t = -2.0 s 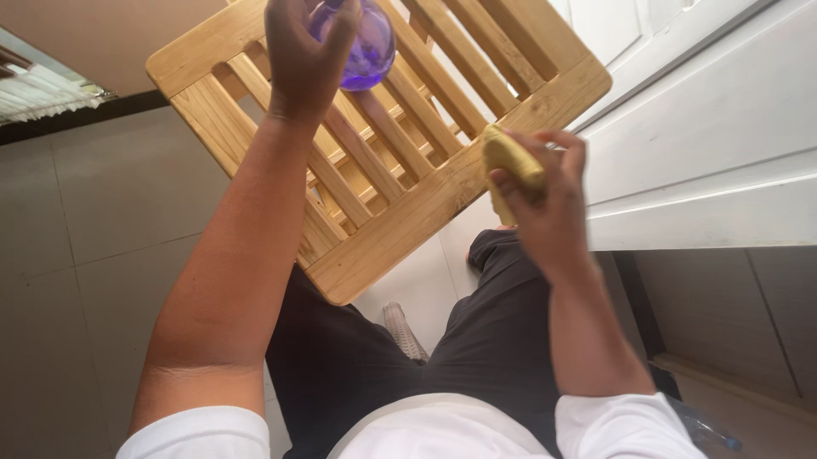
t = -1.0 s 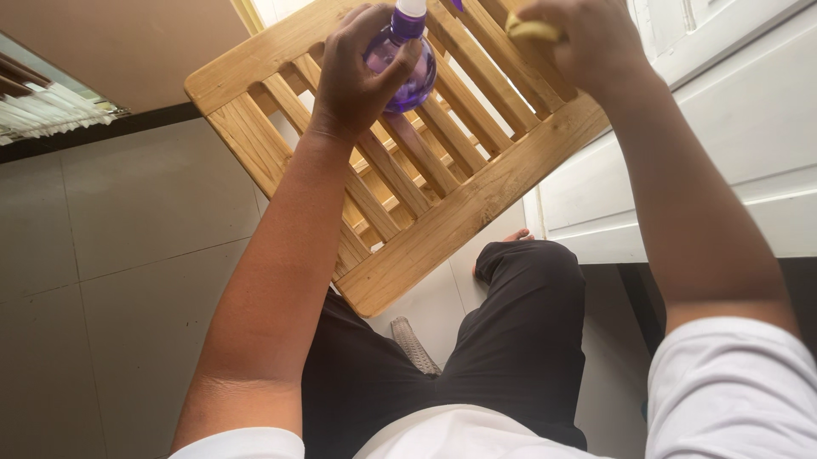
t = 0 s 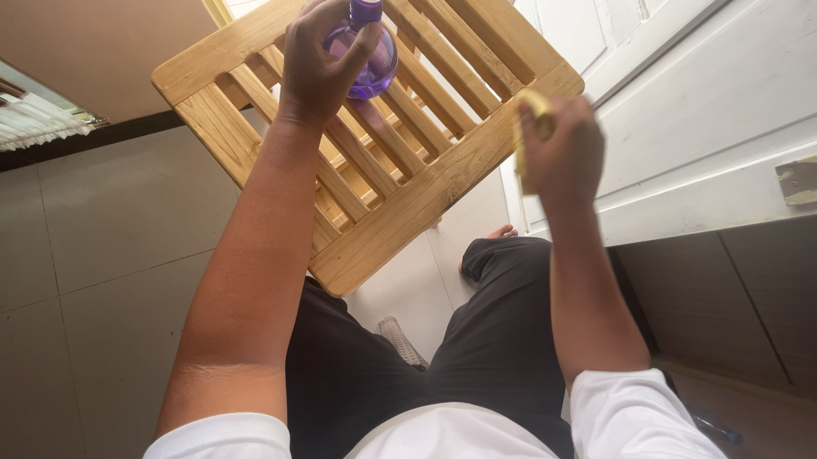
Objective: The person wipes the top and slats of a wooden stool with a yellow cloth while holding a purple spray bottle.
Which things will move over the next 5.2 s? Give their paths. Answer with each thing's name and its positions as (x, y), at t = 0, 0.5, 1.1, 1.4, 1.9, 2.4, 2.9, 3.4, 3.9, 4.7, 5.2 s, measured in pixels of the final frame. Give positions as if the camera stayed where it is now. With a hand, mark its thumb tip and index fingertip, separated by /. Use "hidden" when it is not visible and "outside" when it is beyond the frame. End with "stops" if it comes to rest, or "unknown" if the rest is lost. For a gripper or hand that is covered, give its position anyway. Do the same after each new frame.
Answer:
yellow cloth: (531, 130) (565, 103) (480, 195) (583, 75) (454, 194) (552, 127) (566, 129) (446, 248) (542, 141) (505, 137) (462, 218)
left hand: (377, 28)/(373, 14) (382, 29)/(378, 18) (380, 19)/(374, 14) (380, 26)/(376, 24) (370, 23)/(372, 15) (377, 25)/(374, 22) (371, 34)/(367, 27) (369, 39)/(368, 31) (367, 33)/(366, 26) (364, 26)/(354, 20) (361, 32)/(356, 25)
right hand: (519, 102)/(541, 112) (558, 81)/(577, 89) (469, 179)/(480, 161) (584, 54)/(597, 47) (448, 192)/(460, 168) (567, 102)/(570, 111) (597, 114)/(588, 109) (471, 221)/(470, 218) (563, 121)/(558, 120) (493, 131)/(506, 123) (453, 209)/(468, 191)

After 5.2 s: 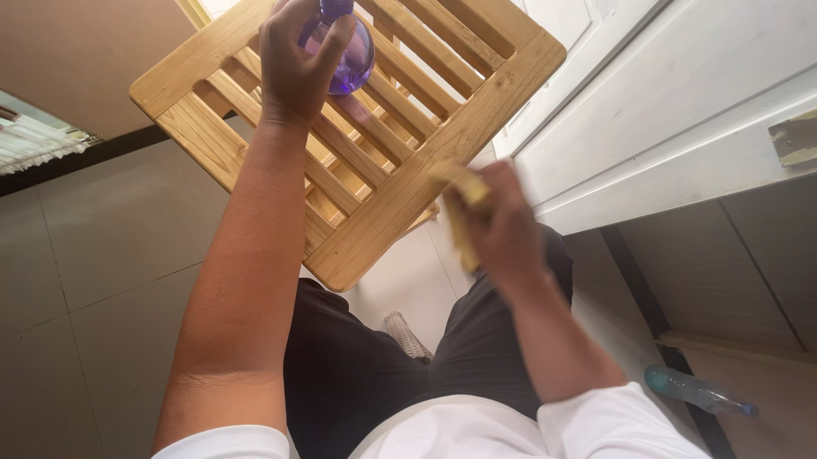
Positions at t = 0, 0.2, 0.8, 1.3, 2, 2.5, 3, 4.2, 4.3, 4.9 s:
purple spray bottle: (341, 45) (342, 44) (339, 50) (346, 50) (379, 69) (391, 81) (388, 79) (392, 83) stops
yellow cloth: (460, 201) (552, 111) (389, 250) (528, 94) (514, 75) (466, 157) (408, 210) (515, 128) (493, 135) (522, 117)
left hand: (346, 20)/(341, 14) (352, 19)/(345, 15) (352, 17)/(345, 10) (359, 26)/(351, 15) (372, 64)/(392, 41) (397, 82)/(402, 60) (408, 61)/(399, 56) stops
right hand: (450, 193)/(464, 174) (539, 87)/(563, 63) (382, 251)/(377, 222) (516, 62)/(527, 60) (504, 45)/(517, 36) (450, 143)/(451, 125) (405, 208)/(398, 182) (503, 96)/(510, 86) (478, 120)/(484, 108) (505, 84)/(514, 72)

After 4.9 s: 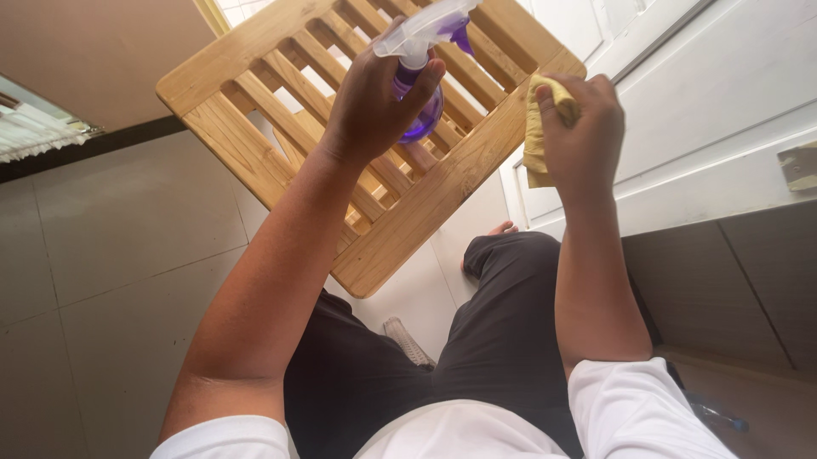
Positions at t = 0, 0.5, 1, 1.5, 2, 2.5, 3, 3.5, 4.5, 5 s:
purple spray bottle: (419, 83) (428, 72) (422, 86) (426, 90) (426, 92) (391, 97) (362, 134) (348, 133) (210, 147) (224, 141)
yellow cloth: (543, 125) (498, 148) (494, 191) (512, 57) (504, 131) (517, 91) (431, 162) (437, 126) (231, 48) (418, 217)
left hand: (439, 65)/(428, 57) (450, 53)/(437, 45) (441, 65)/(433, 59) (448, 71)/(435, 61) (448, 70)/(435, 64) (409, 76)/(407, 85) (378, 121)/(378, 111) (337, 123)/(363, 100) (185, 134)/(226, 123) (214, 126)/(239, 111)
right hand: (528, 91)/(538, 80) (482, 134)/(489, 123) (472, 170)/(479, 157) (503, 56)/(507, 58) (487, 106)/(496, 98) (512, 54)/(517, 60) (419, 168)/(422, 153) (446, 130)/(446, 118) (243, 68)/(246, 46) (401, 212)/(386, 186)

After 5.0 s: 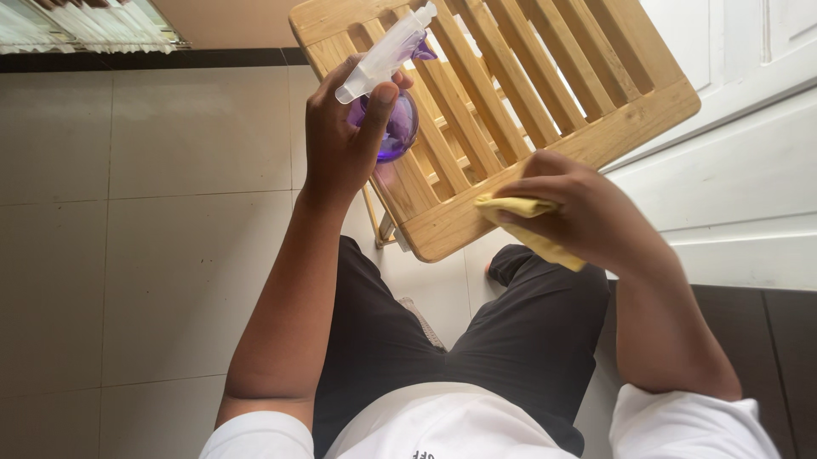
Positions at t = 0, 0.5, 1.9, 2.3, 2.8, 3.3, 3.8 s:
purple spray bottle: (387, 102) (449, 114) (445, 112) (445, 112) (447, 109) stops
yellow cloth: (526, 222) (524, 188) (507, 168) (486, 97) (477, 88) (572, 183) (482, 49)
left hand: (395, 86)/(402, 77) (467, 102)/(465, 85) (458, 100)/(460, 83) stops
right hand: (511, 212)/(501, 184) (522, 192)/(531, 170) (516, 177)/(497, 149) (475, 108)/(472, 74) (463, 101)/(460, 61) (570, 195)/(556, 158) (469, 63)/(470, 35)

